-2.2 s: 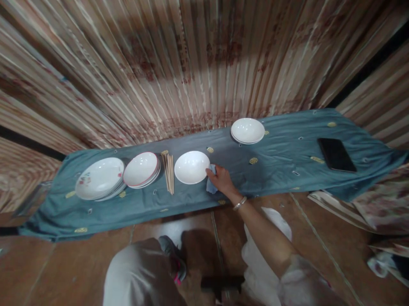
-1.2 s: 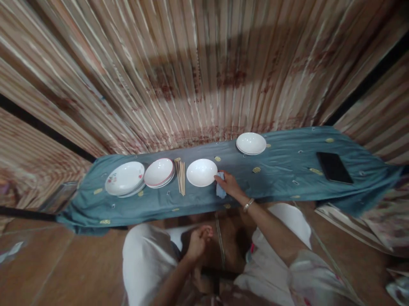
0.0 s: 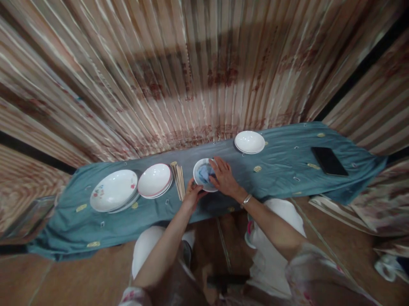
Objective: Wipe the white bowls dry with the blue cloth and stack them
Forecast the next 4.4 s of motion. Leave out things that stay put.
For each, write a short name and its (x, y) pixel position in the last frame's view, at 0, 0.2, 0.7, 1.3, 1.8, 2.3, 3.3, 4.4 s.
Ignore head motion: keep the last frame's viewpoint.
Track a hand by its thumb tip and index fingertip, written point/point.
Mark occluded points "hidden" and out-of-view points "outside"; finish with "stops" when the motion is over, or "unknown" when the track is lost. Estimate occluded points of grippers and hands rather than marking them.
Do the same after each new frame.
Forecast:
white bowl with red flower print: (206, 175) (206, 175) (210, 174) (210, 172) (211, 172) (214, 170) stops
blue cloth: (204, 173) (205, 175) (206, 178) (199, 170) (206, 169) (211, 170) (204, 170) (212, 169)
left hand: (204, 186)/(197, 179) (202, 185)/(197, 179) (203, 183)/(200, 176) (205, 180)/(201, 176) (208, 179)/(200, 173) (210, 174)/(202, 170) (208, 173)/(203, 169) (210, 176)/(203, 170)
right hand: (210, 177)/(208, 163) (211, 180)/(207, 176) (212, 186)/(210, 189) (202, 174)/(196, 171) (211, 165)/(206, 165) (217, 174)/(215, 177) (207, 174)/(199, 168) (215, 164)/(213, 156)

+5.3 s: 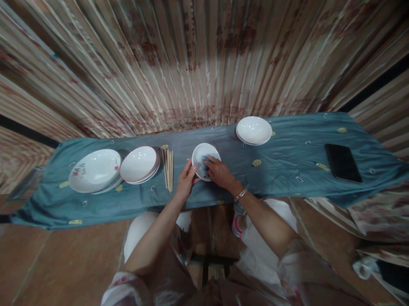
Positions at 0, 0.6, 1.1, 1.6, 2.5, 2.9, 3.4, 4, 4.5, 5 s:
blue cloth: (204, 164) (198, 162) (200, 158) (205, 167) (193, 156) (198, 154) (209, 156) (214, 160) (214, 155) (213, 155)
left hand: (198, 166)/(194, 158) (198, 166)/(195, 158) (198, 166)/(194, 158) (198, 166)/(194, 158) (198, 166)/(194, 157) (199, 167)/(194, 157) (200, 168)/(194, 157) (200, 171)/(194, 160) (202, 172)/(199, 166) (201, 170)/(197, 161)
right hand: (210, 169)/(201, 163) (200, 166)/(192, 159) (204, 161)/(199, 156) (211, 172)/(202, 168) (198, 162)/(188, 154) (200, 152)/(195, 144) (213, 153)/(213, 147) (218, 157)/(217, 155) (218, 151)/(214, 144) (215, 152)/(211, 145)

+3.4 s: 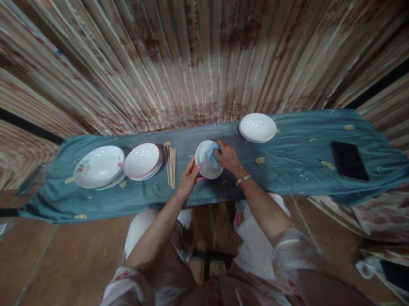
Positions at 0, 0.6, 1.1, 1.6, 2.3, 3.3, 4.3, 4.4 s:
blue cloth: (212, 153) (216, 157) (217, 152) (215, 152) (220, 159) (219, 156) (219, 160) (216, 160)
left hand: (202, 165)/(196, 154) (202, 168)/(196, 157) (205, 169)/(201, 163) (203, 167)/(200, 158) (203, 169)/(200, 160) (201, 166)/(200, 164) (202, 167)/(198, 159) (202, 167)/(199, 159)
right hand: (216, 150)/(215, 144) (220, 155)/(219, 152) (220, 148)/(217, 141) (218, 149)/(214, 142) (225, 156)/(224, 150) (222, 152)/(218, 145) (223, 164)/(219, 152) (221, 163)/(217, 152)

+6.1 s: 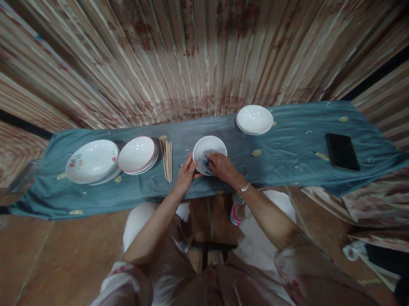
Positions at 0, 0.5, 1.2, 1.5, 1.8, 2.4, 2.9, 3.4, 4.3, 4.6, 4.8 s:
white bowl with red flower print: (210, 156) (209, 155) (210, 151) (212, 151) (204, 152) (202, 152) (198, 157) (195, 155) (196, 152) (201, 152) (200, 152)
blue cloth: (207, 159) (200, 160) (209, 155) (220, 147) (231, 141) (219, 149) (198, 145) (203, 138) (213, 149) (213, 132) (211, 133)
left hand: (198, 159)/(196, 152) (198, 160)/(197, 153) (204, 165)/(197, 145) (206, 164)/(209, 152) (207, 166)/(207, 166) (204, 157)/(201, 153) (203, 160)/(198, 154) (195, 160)/(194, 152) (190, 161)/(187, 155) (196, 165)/(193, 159) (196, 166)/(194, 158)
right hand: (209, 162)/(205, 159) (199, 158)/(194, 153) (206, 153)/(204, 154) (219, 139)/(218, 141) (232, 131)/(231, 136) (221, 143)/(218, 139) (204, 153)/(193, 140) (207, 142)/(199, 134) (212, 138)/(206, 136) (216, 135)/(210, 131) (215, 136)/(208, 132)

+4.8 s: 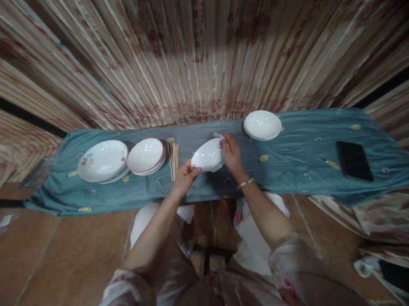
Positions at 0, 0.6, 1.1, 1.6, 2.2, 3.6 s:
white bowl with red flower print: (208, 156) (204, 156) (199, 160) (202, 158) stops
blue cloth: (219, 137) (212, 137) (197, 150) (213, 142) (218, 167) (202, 148)
left hand: (203, 169)/(201, 161) (198, 157)/(197, 152) (197, 158)/(197, 156) (194, 159)/(193, 156) (194, 159)/(193, 156) (195, 159)/(196, 158)
right hand: (223, 140)/(216, 135) (216, 140)/(209, 135) (203, 158)/(192, 146) (215, 145)/(210, 138) (218, 147)/(213, 146) (201, 159)/(193, 147)

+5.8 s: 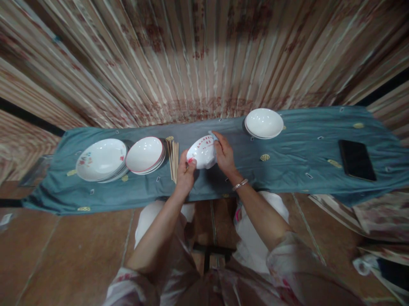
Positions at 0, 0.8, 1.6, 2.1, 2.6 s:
blue cloth: (213, 137) (216, 161) (219, 139) (210, 139) (206, 139)
left hand: (198, 159)/(194, 153) (190, 156)/(191, 158) (194, 160)/(190, 152) (189, 159)/(188, 150) (189, 153)/(189, 156)
right hand: (215, 141)/(210, 133) (216, 143)/(212, 140) (218, 139)/(214, 136) (212, 143)/(207, 134) (210, 145)/(202, 134)

